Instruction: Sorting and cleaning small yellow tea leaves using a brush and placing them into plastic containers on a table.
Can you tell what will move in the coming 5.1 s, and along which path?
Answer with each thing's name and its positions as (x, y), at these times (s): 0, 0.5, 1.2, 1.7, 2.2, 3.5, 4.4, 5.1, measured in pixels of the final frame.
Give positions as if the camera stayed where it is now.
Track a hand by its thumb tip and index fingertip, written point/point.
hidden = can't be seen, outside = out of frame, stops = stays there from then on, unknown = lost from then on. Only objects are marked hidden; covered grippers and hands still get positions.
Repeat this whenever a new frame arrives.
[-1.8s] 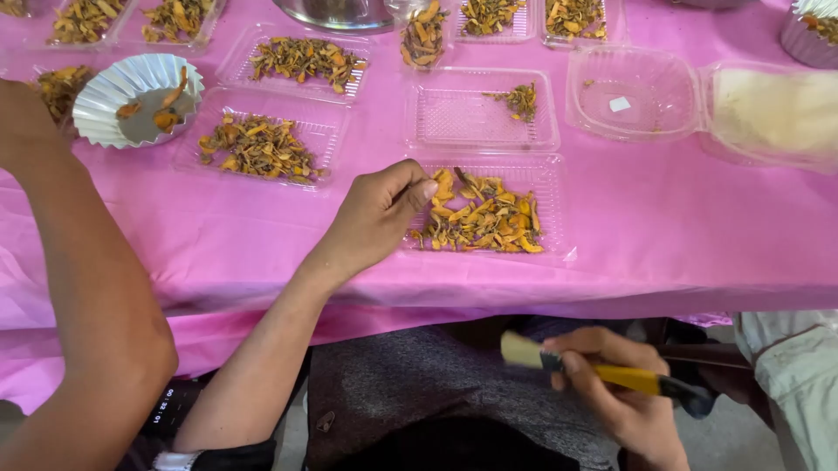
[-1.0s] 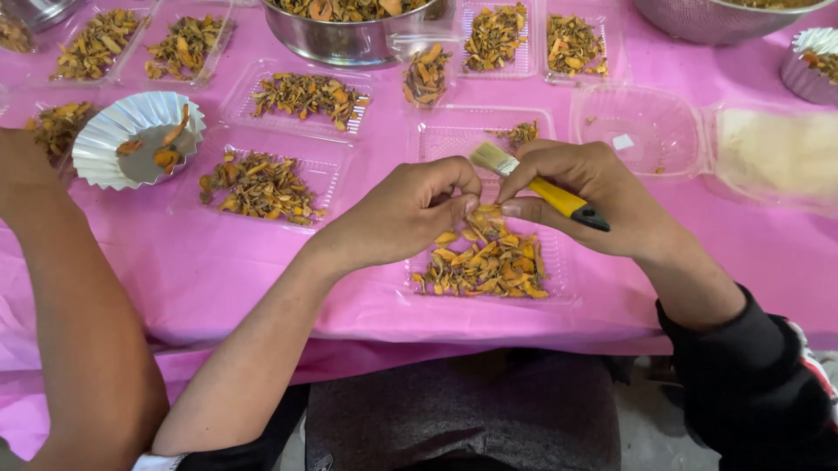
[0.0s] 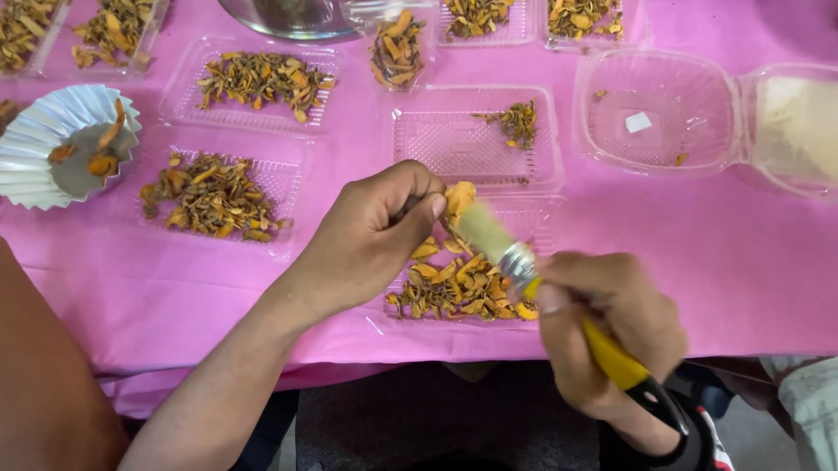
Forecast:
yellow-handled brush: (570, 314) (551, 319) (535, 339) (565, 272) (547, 240) (573, 326) (552, 336) (515, 354)
broad rounded yellow tea leaf: (458, 200) (457, 201) (453, 208) (461, 210) (480, 231) (448, 221) (451, 233) (453, 231)
left hand: (443, 200)/(442, 225) (447, 212)/(442, 230) (453, 216)/(426, 235) (446, 208)/(438, 236) (459, 236)/(467, 246) (434, 246)/(417, 260) (437, 253)/(421, 270) (437, 261)/(425, 273)
right hand: (553, 288)/(548, 275) (535, 296)/(528, 284) (511, 311)/(502, 306) (526, 273)/(517, 242) (500, 240)/(492, 249) (542, 309)/(534, 341) (540, 310)/(555, 281) (495, 334)/(484, 316)

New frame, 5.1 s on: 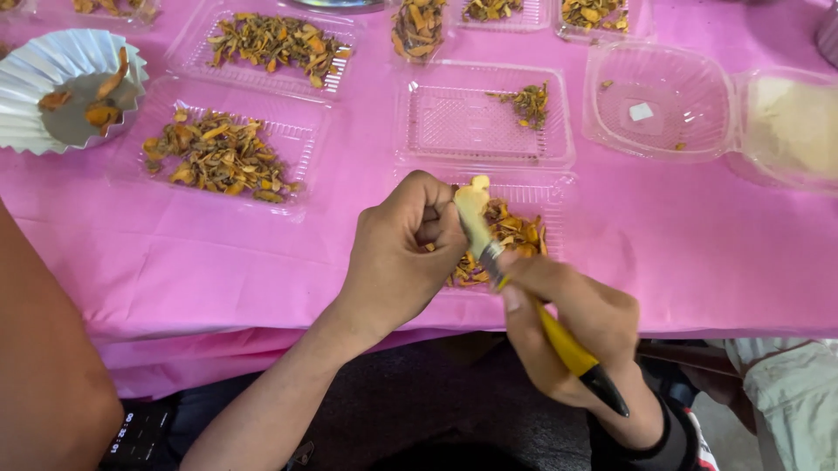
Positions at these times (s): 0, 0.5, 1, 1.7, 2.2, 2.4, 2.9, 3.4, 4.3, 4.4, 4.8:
yellow-handled brush: (537, 307) (569, 196) (725, 85) (548, 211) (536, 230) (525, 234) (585, 308) (573, 332) (539, 245) (530, 238) (546, 228)
broad rounded yellow tea leaf: (471, 196) (493, 210) (651, 91) (639, 94) stops
narrow yellow tea leaf: hidden hidden hidden hidden (475, 222) (468, 225) (461, 218) (463, 222) (466, 228) (455, 224) (464, 224)
left hand: (455, 224)/(446, 232) (482, 224)/(473, 236) (429, 222)/(424, 232) (438, 212)/(433, 225) (471, 233)/(469, 259) (463, 238)/(444, 262) (454, 228)/(422, 261) (458, 235)/(457, 261) (457, 237)/(462, 258) (448, 231)/(455, 248) (449, 223)/(448, 252)
right hand: (517, 289)/(508, 271) (507, 203)/(513, 200) (713, 70)/(685, 82) (514, 214)/(497, 188) (485, 231)/(487, 219) (475, 235)/(476, 223) (562, 290)/(532, 313) (533, 308)/(531, 296) (479, 243)/(482, 219) (473, 241)/(472, 228) (482, 237)/(488, 222)

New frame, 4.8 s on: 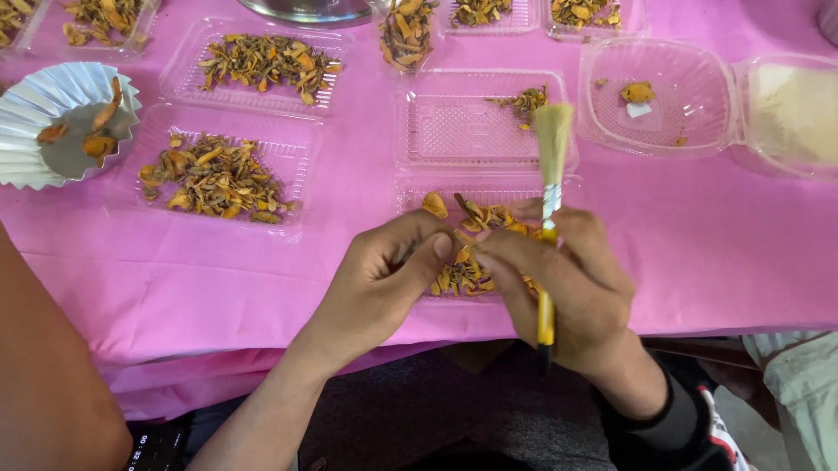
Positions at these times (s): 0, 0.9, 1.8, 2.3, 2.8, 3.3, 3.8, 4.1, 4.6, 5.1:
yellow-handled brush: (549, 239) (587, 259) (535, 355) (544, 336) (523, 245) (751, 98) (584, 233) (585, 244) (573, 241) (532, 230)
narrow yellow tea leaf: (465, 238) (460, 241) (454, 234) (452, 231) (469, 248) (675, 106) (628, 108) stops
left hand: (450, 239)/(450, 267) (452, 252)/(433, 280) (446, 250)/(434, 270) (451, 249)/(439, 269) (463, 263)/(454, 280) (431, 237)/(439, 224) (433, 242)/(435, 247) (443, 252)/(443, 260) (458, 264)/(458, 265) (469, 279)/(467, 258)
right hand: (483, 250)/(489, 236) (553, 229)/(532, 219) (519, 316)/(498, 318) (520, 312)/(507, 294) (480, 245)/(472, 234) (707, 75)/(696, 80) (546, 271)/(529, 248) (550, 275)/(538, 266) (572, 279)/(540, 269) (542, 260)/(508, 264)

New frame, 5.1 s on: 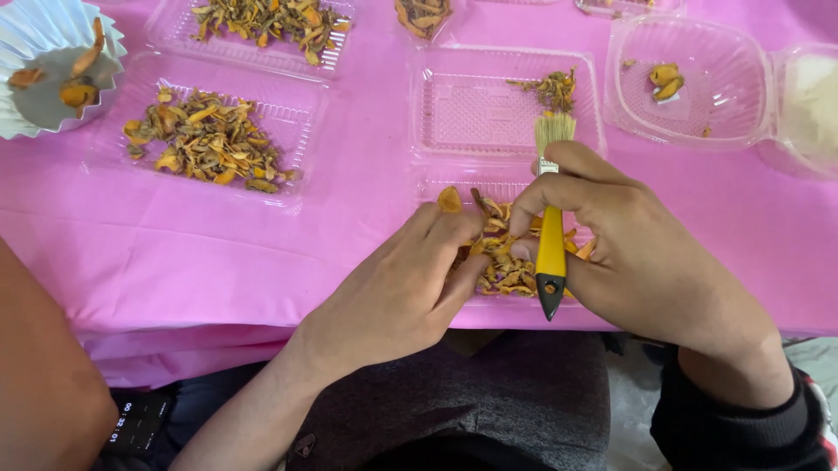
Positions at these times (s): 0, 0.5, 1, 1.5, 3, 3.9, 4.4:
yellow-handled brush: (551, 217) (543, 207) (534, 233) (573, 322) (537, 343) (517, 351) (564, 269)
broad orange-yellow tea leaf: hidden (484, 238) (478, 254) (457, 231) (449, 218) (448, 219) (460, 234)
left hand: (480, 266)/(479, 243) (469, 260)/(459, 262) (467, 266)/(456, 285) (453, 245)/(453, 251) (433, 230)/(429, 247) (433, 230)/(431, 248) (441, 244)/(430, 263)
right hand: (559, 250)/(523, 252) (499, 232)/(496, 217) (486, 249)/(483, 242) (558, 322)/(536, 273) (511, 324)/(513, 315) (502, 326)/(487, 317) (501, 267)/(498, 247)

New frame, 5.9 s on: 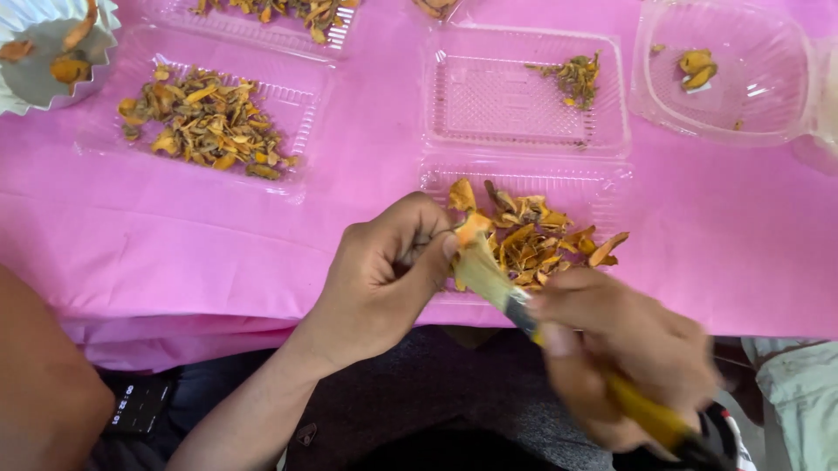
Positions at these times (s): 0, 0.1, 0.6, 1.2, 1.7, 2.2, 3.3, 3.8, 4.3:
yellow-handled brush: (583, 356) (596, 343) (572, 355) (542, 354) (553, 344) (568, 345) (624, 138) (512, 185) (530, 186)
broad orange-yellow tea leaf: (471, 229) (470, 232) (473, 227) (462, 219) (454, 227) (465, 226) (555, 90) (585, 105) (585, 105)
left hand: (457, 239)/(442, 268) (456, 241)/(436, 268) (451, 238)/(442, 264) (442, 236)/(436, 258) (446, 238)/(447, 259) (446, 233)/(436, 257) (450, 231)/(450, 220) (440, 237)/(451, 228) (435, 237)/(447, 228)
right hand: (555, 312)/(539, 309) (623, 316)/(597, 302) (563, 311)/(529, 309) (538, 319)/(504, 310) (535, 322)/(514, 300) (556, 358)/(556, 302) (576, 137)/(536, 101) (461, 217)/(470, 208) (494, 214)/(469, 192)

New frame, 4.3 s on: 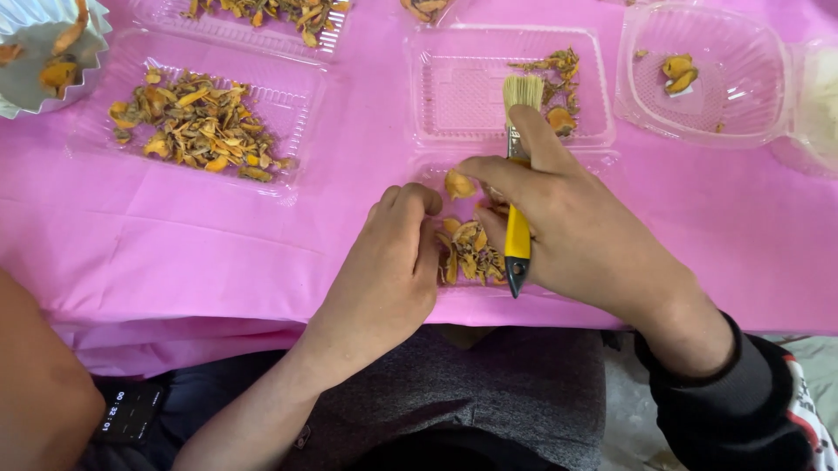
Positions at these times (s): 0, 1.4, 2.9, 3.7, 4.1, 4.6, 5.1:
yellow-handled brush: (520, 186) (527, 193) (549, 251) (570, 311) (555, 337) (534, 319) (529, 349)
oval yellow tea leaf: (458, 183) hidden (472, 233) (450, 226) (458, 217) (452, 216) (450, 215)
left hand: (428, 236)/(439, 227) (440, 228)/(440, 238) (465, 253)/(453, 268) (449, 242)/(444, 262) (444, 240)/(452, 251) (439, 231)/(440, 256) (440, 233)/(441, 254)
right hand: (485, 213)/(461, 192) (474, 217)/(466, 203) (485, 247)/(493, 197) (537, 275)/(516, 247) (531, 308)/(499, 294) (537, 318)/(515, 265) (527, 329)/(499, 300)

